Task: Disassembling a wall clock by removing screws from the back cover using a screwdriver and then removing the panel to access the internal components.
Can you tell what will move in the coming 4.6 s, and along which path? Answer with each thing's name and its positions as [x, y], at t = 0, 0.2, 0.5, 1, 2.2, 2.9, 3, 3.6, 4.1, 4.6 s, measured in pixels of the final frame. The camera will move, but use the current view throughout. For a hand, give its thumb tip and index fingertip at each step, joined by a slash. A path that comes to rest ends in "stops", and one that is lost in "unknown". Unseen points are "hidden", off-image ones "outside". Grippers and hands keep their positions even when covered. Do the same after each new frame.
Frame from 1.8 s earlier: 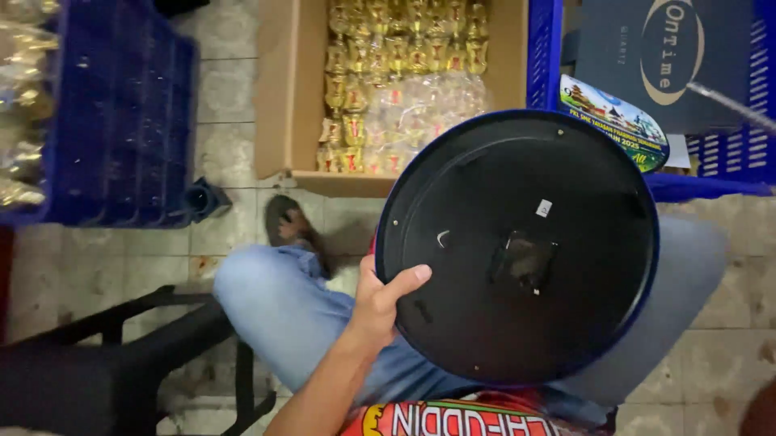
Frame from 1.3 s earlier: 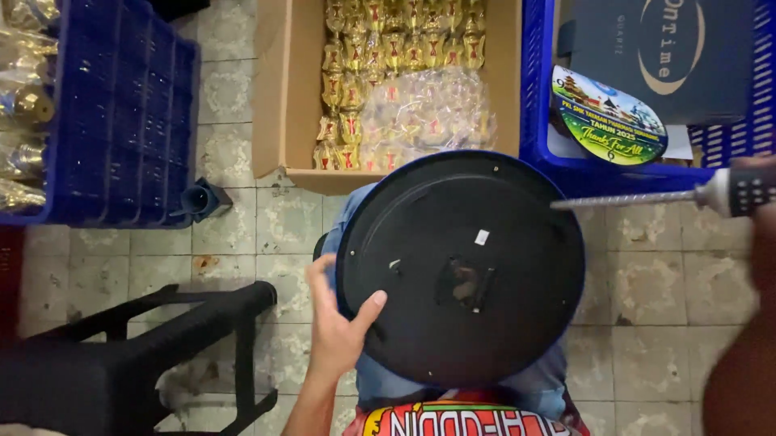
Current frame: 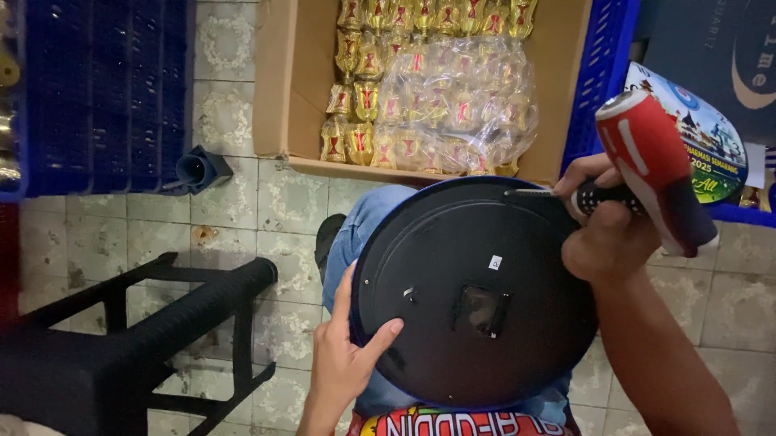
red and black T-handle screwdriver: [609, 197] [603, 197] [571, 200] [551, 206] [573, 166] [596, 193] [590, 193] [602, 195] [592, 187] [600, 177]
left hand: [393, 319]/[351, 265] [393, 318]/[351, 264] [393, 321]/[355, 263] [507, 211]/[541, 166] [518, 190]/[508, 192] [523, 202]/[557, 187] [515, 191]/[553, 191] [534, 198]/[545, 191] [523, 195]/[547, 179] [538, 192]/[546, 182]
right hand: [613, 206]/[604, 181] [605, 196]/[595, 181] [537, 214]/[595, 158] [536, 211]/[538, 154] [540, 185]/[576, 153] [558, 200]/[583, 157] [565, 202]/[590, 150] [546, 203]/[600, 158] [552, 200]/[589, 162] [558, 190]/[591, 140]

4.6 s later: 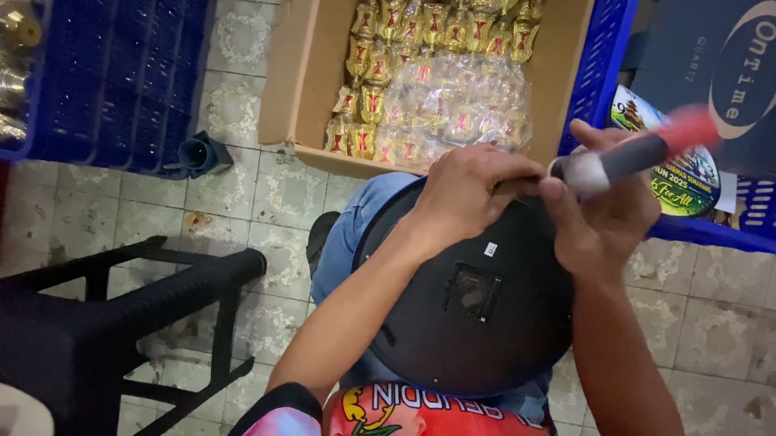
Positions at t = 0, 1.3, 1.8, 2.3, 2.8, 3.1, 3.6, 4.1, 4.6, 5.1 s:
round black wall clock with blue rim: [467, 285] [467, 288] [465, 323] [469, 333] stops
red and black T-handle screwdriver: [590, 170] [711, 215] [662, 289] [607, 282] [601, 277] [574, 264] [578, 252] [579, 268] [570, 266] [572, 256]
left hand: [533, 183]/[541, 174] [505, 192]/[475, 198] [370, 270]/[369, 279] [375, 289]/[360, 302] [375, 288]/[360, 304] [392, 263]/[388, 250] [574, 276]/[640, 275] [560, 301]/[571, 258] [584, 292]/[583, 245] [579, 279]/[582, 231]
right hand: [552, 178]/[584, 135] [687, 216]/[712, 194] [633, 294]/[662, 272] [578, 282]/[600, 261] [572, 278]/[591, 256] [528, 263]/[565, 239] [542, 270]/[557, 238] [543, 273]/[577, 262] [523, 277]/[546, 261] [532, 257]/[545, 273]

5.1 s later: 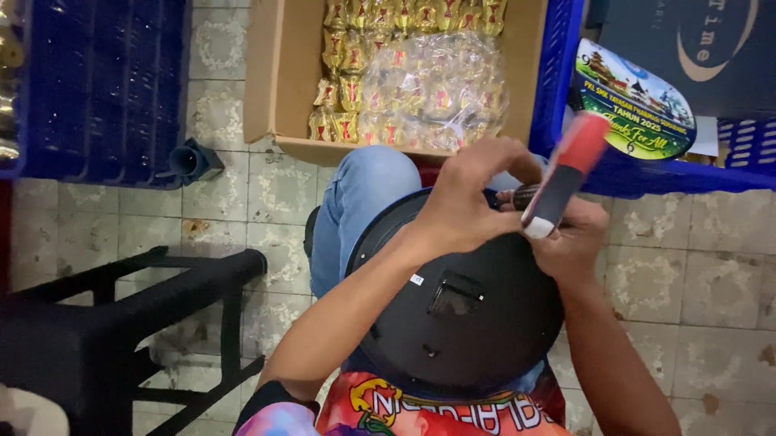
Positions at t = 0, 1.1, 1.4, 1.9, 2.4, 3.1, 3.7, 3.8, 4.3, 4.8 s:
red and black T-handle screwdriver: [541, 197] [563, 198] [561, 194] [556, 200] [574, 196] [571, 196] [597, 196] [594, 195] [636, 188] [695, 240]
left hand: [548, 217]/[544, 169] [576, 217]/[580, 170] [554, 210]/[576, 184] [556, 214]/[578, 182] [555, 204]/[572, 181] [563, 223]/[601, 182] [497, 210]/[512, 200] [499, 206]/[509, 201] [473, 188]/[488, 205] [517, 200]/[519, 186]
right hand: [504, 206]/[520, 221] [511, 211]/[546, 205] [541, 205]/[553, 215] [536, 205]/[560, 187] [559, 212]/[574, 181] [548, 215]/[561, 193] [557, 197]/[586, 168] [558, 195]/[583, 167] [596, 191]/[622, 165] [657, 240]/[682, 216]

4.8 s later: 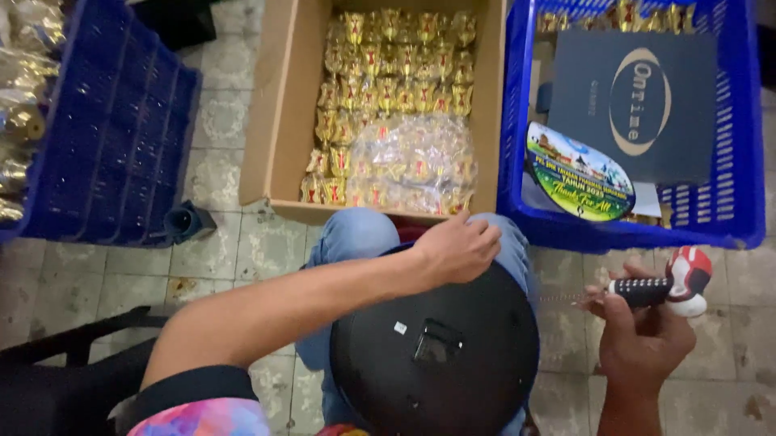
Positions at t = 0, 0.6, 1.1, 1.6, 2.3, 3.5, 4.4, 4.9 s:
round black wall clock with blue rim: [434, 343] [434, 343] [437, 341] [436, 340] [433, 337] [418, 331] [437, 332] [422, 305]
red and black T-handle screwdriver: [640, 291] [670, 317] [650, 334] [628, 332] [611, 327] [566, 309] [564, 350] [516, 244]
left hand: [490, 257]/[491, 244] [356, 289]/[356, 282] [338, 306]/[346, 304] [342, 308]/[348, 311] [341, 306]/[346, 309] [366, 337]/[368, 345] [343, 265]/[370, 294] [335, 319]/[313, 347]
right hand: [610, 291]/[627, 270] [648, 321]/[662, 295] [625, 344]/[663, 298] [597, 340]/[606, 311] [582, 331]/[596, 307] [546, 322]/[549, 295] [538, 358]/[551, 341] [504, 255]/[506, 255]

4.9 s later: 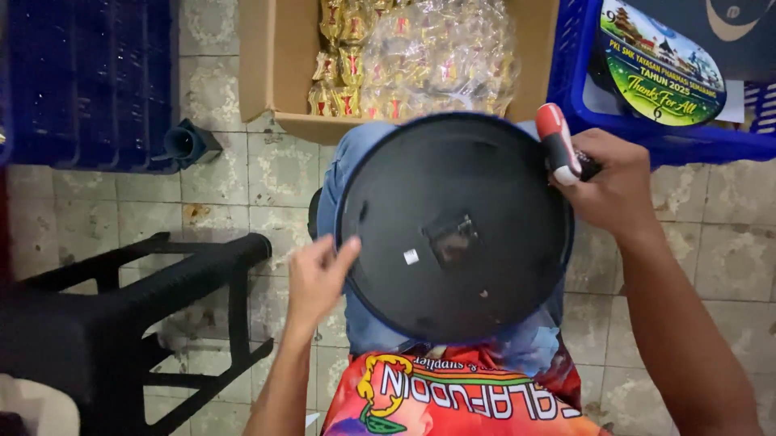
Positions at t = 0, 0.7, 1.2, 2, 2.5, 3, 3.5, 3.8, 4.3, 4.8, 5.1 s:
round black wall clock with blue rim: [455, 229] [475, 254] [452, 276] [452, 264] [453, 264] [452, 267] stops
red and black T-handle screwdriver: [570, 155] [695, 199] [642, 186] [571, 171] [563, 170] [542, 174] [542, 166] [544, 166] [529, 168] [548, 174] [525, 169]
left hand: [355, 244]/[333, 272] [454, 162]/[416, 161] [396, 202]/[366, 206] [450, 164]/[445, 158] [461, 162]/[455, 158] [471, 167]/[461, 158] [502, 179]/[520, 173] [509, 177]/[515, 172] [492, 182]/[478, 183] [507, 182]/[520, 174] [505, 181]/[514, 168]
right hand: [553, 170]/[555, 169] [702, 201]/[670, 180] [629, 200]/[610, 176] [549, 178]/[545, 161] [536, 172]/[537, 158] [502, 197]/[564, 142] [566, 140]/[515, 145] [509, 183]/[556, 147] [508, 188]/[545, 142] [514, 190]/[563, 146] [519, 182]/[533, 151]

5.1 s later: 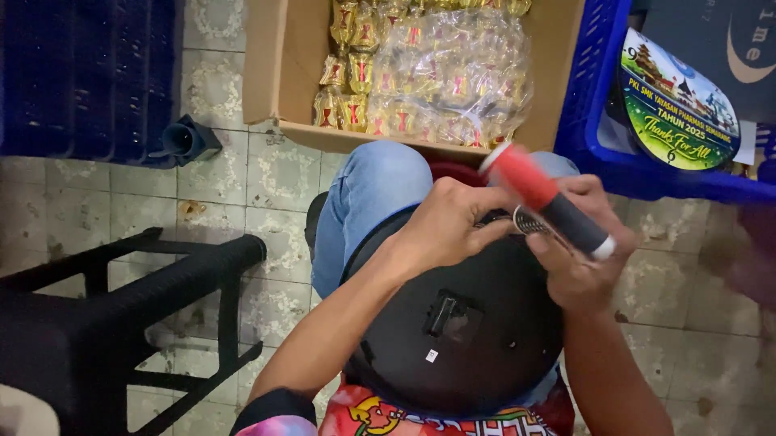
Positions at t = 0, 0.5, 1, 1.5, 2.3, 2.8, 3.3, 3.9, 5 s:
red and black T-handle screwdriver: [537, 218] [558, 211] [540, 215] [563, 204] [669, 214] [728, 244] [728, 362] [710, 347] [655, 353]
left hand: [514, 225]/[525, 214] [512, 228]/[528, 215] [499, 227]/[492, 227] [517, 225]/[519, 216] [449, 207]/[479, 214] [479, 201]/[463, 206] [456, 331]/[454, 342] [382, 303]/[366, 294] [348, 310]/[357, 324]
right hand: [531, 235]/[547, 202] [540, 222]/[567, 171] [526, 224]/[548, 201] [534, 218]/[563, 191] [641, 208]/[641, 189] [704, 246]/[696, 222] [692, 360]/[704, 330] [717, 355]/[727, 332] [613, 345]/[625, 341]

